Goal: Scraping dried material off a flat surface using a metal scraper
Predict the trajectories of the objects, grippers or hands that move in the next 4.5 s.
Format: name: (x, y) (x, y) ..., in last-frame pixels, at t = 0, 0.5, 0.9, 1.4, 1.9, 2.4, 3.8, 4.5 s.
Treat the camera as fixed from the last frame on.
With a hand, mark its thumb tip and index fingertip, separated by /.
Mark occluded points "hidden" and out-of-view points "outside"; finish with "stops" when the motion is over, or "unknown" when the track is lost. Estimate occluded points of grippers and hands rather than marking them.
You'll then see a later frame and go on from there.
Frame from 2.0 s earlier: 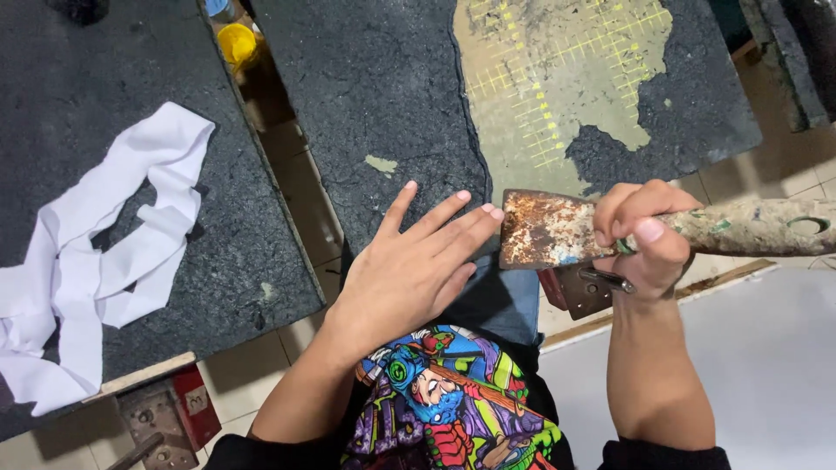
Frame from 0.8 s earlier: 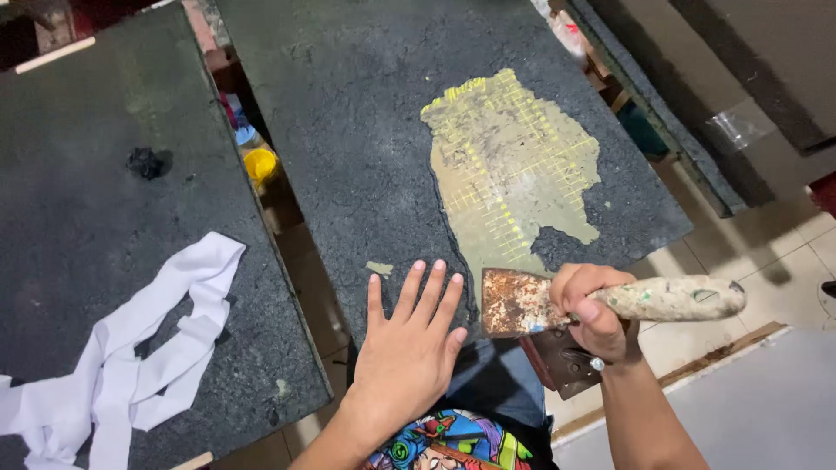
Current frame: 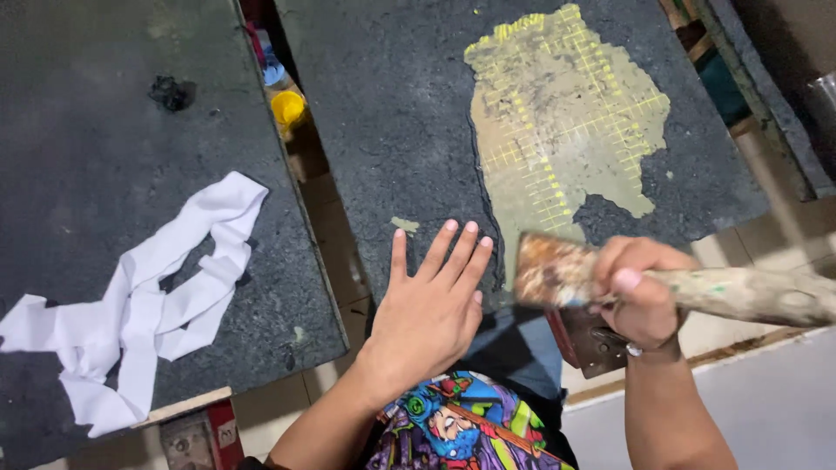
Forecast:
rusty metal scraper with paint-crusted handle: (669, 285) (650, 275) (649, 281) (703, 262) (643, 219) (639, 208) (673, 226) (631, 241)
left hand: (480, 296)/(488, 240) (479, 300)/(488, 240) (476, 300)/(489, 239) (488, 281)/(489, 226) (482, 275)/(483, 212) (489, 280)/(490, 215) (491, 281)/(493, 249) (470, 277)/(477, 229)
right hand: (619, 277)/(613, 292) (596, 273)/(596, 289) (589, 278)/(592, 294) (639, 247)/(635, 271) (593, 212)/(599, 237) (622, 195)/(597, 190) (623, 233)/(699, 232) (604, 214)/(647, 251)

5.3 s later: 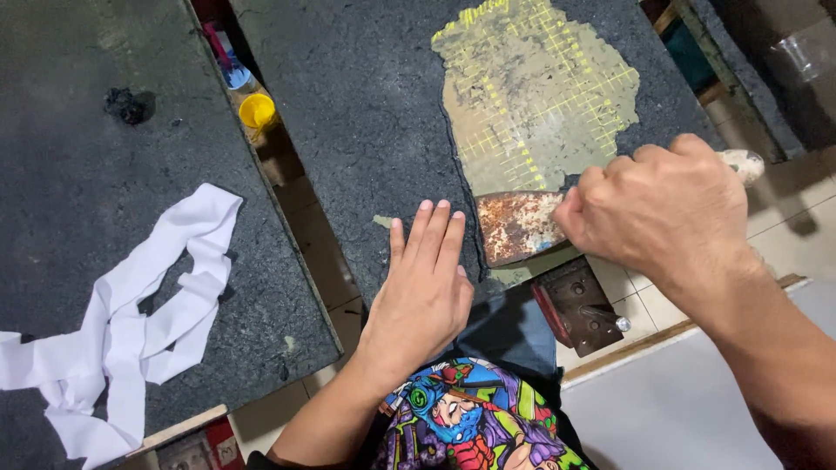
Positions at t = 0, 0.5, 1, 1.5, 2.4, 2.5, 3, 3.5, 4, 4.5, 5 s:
rusty metal scraper with paint-crusted handle: (611, 205) (606, 201) (616, 203) (674, 210) (629, 215) (633, 223) (634, 231) (627, 226) (617, 233) (633, 224) (621, 227)
left hand: (458, 276)/(461, 217) (460, 277)/(458, 214) (453, 276)/(459, 214) (497, 293)/(499, 236) (483, 285)/(490, 236) (487, 294)/(499, 248) (487, 297)/(487, 267) (461, 282)/(471, 245) (452, 283)/(470, 243) (456, 287)/(476, 248) (458, 291)/(479, 249)
right hand: (585, 179)/(613, 200) (584, 177)/(613, 199) (584, 182)/(623, 204) (656, 184)/(699, 230) (614, 195)/(652, 225) (614, 201)/(656, 238) (613, 206)/(656, 244) (603, 201)/(648, 244) (597, 206)/(632, 239) (604, 201)/(653, 243) (595, 205)/(638, 248)

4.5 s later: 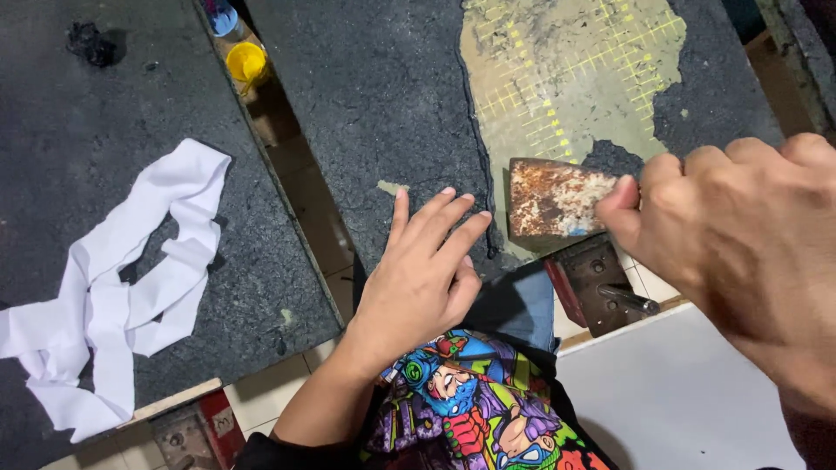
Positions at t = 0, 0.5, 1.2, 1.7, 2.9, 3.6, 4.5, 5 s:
rusty metal scraper with paint-crusted handle: (664, 200) (649, 202) (655, 220) (677, 236) (654, 242) (671, 228) (657, 209) (675, 194)
left hand: (461, 262)/(485, 221) (463, 267)/(488, 222) (462, 268)/(485, 219) (463, 268)/(488, 222) (463, 264)/(472, 188) (472, 268)/(503, 199) (516, 290)/(522, 229) (507, 278)/(514, 214)
right hand: (633, 172)/(684, 221) (621, 176)/(666, 226) (628, 187)/(671, 231) (645, 201)/(693, 252) (619, 213)/(650, 257) (643, 193)/(680, 230) (760, 211)/(739, 161) (799, 138)/(763, 169)

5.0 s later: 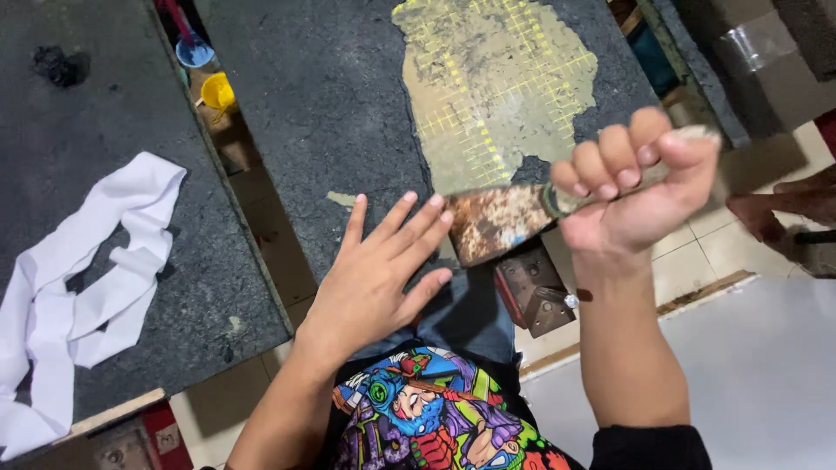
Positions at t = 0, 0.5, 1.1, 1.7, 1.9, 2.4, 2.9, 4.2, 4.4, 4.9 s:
rusty metal scraper with paint-crusted handle: (579, 192) (588, 204) (572, 195) (567, 195) (578, 194) (568, 204) (604, 231) (598, 253) (591, 254) (575, 252)
left hand: (447, 277)/(451, 216) (453, 287)/(415, 206) stops
right hand: (664, 139)/(644, 168) (674, 162)/(655, 188) (653, 160)/(638, 186) (653, 174)/(639, 190) (679, 163)/(661, 188) (649, 186)/(633, 199) (710, 208)/(691, 222) (690, 236)/(675, 249) (672, 234)/(661, 249) (644, 238)/(647, 248)

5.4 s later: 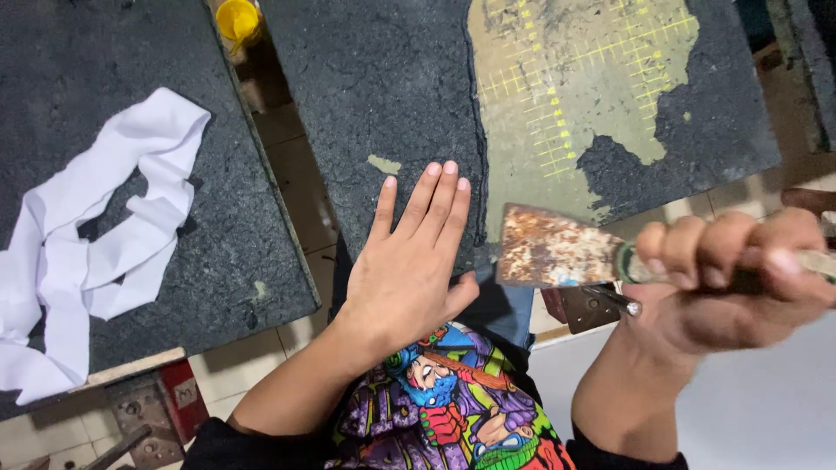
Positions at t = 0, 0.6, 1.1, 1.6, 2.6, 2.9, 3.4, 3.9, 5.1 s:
rusty metal scraper with paint-crusted handle: (658, 262) (653, 256) (675, 249) (668, 256) (670, 247) (657, 247) (666, 252) (656, 239) (651, 244)
right hand: (784, 253)/(755, 266) (745, 250)/(741, 256) (820, 269)/(783, 278) (669, 275)/(761, 295) (800, 258)/(761, 274) (784, 252)/(750, 264) (788, 267)/(750, 283) (791, 250)/(741, 261) (781, 255)/(748, 268)

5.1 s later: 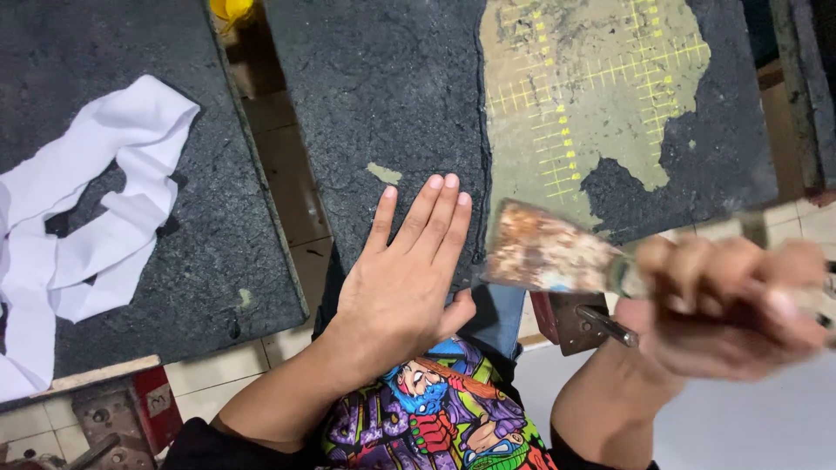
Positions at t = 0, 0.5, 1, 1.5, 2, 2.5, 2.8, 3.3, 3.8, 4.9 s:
rusty metal scraper with paint-crusted handle: (653, 282) (653, 279) (658, 269) (664, 271) (671, 259) (665, 272) (685, 297) (727, 290) (768, 279) outside
left hand: (466, 292)/(465, 199) (468, 292)/(466, 199) (465, 290)/(465, 198) (465, 291)/(465, 198) (477, 292)/(469, 201) (472, 293)/(486, 204) (473, 297)/(492, 213) (466, 302)/(492, 277) (489, 314)/(474, 290) (494, 93)/(514, 4)
right hand: (785, 308)/(749, 315) (748, 311)/(747, 302) (778, 284)/(741, 299) (799, 288)/(762, 294) (805, 258)/(772, 270) (761, 265)/(736, 273) (810, 319)/(764, 310) outside outside outside

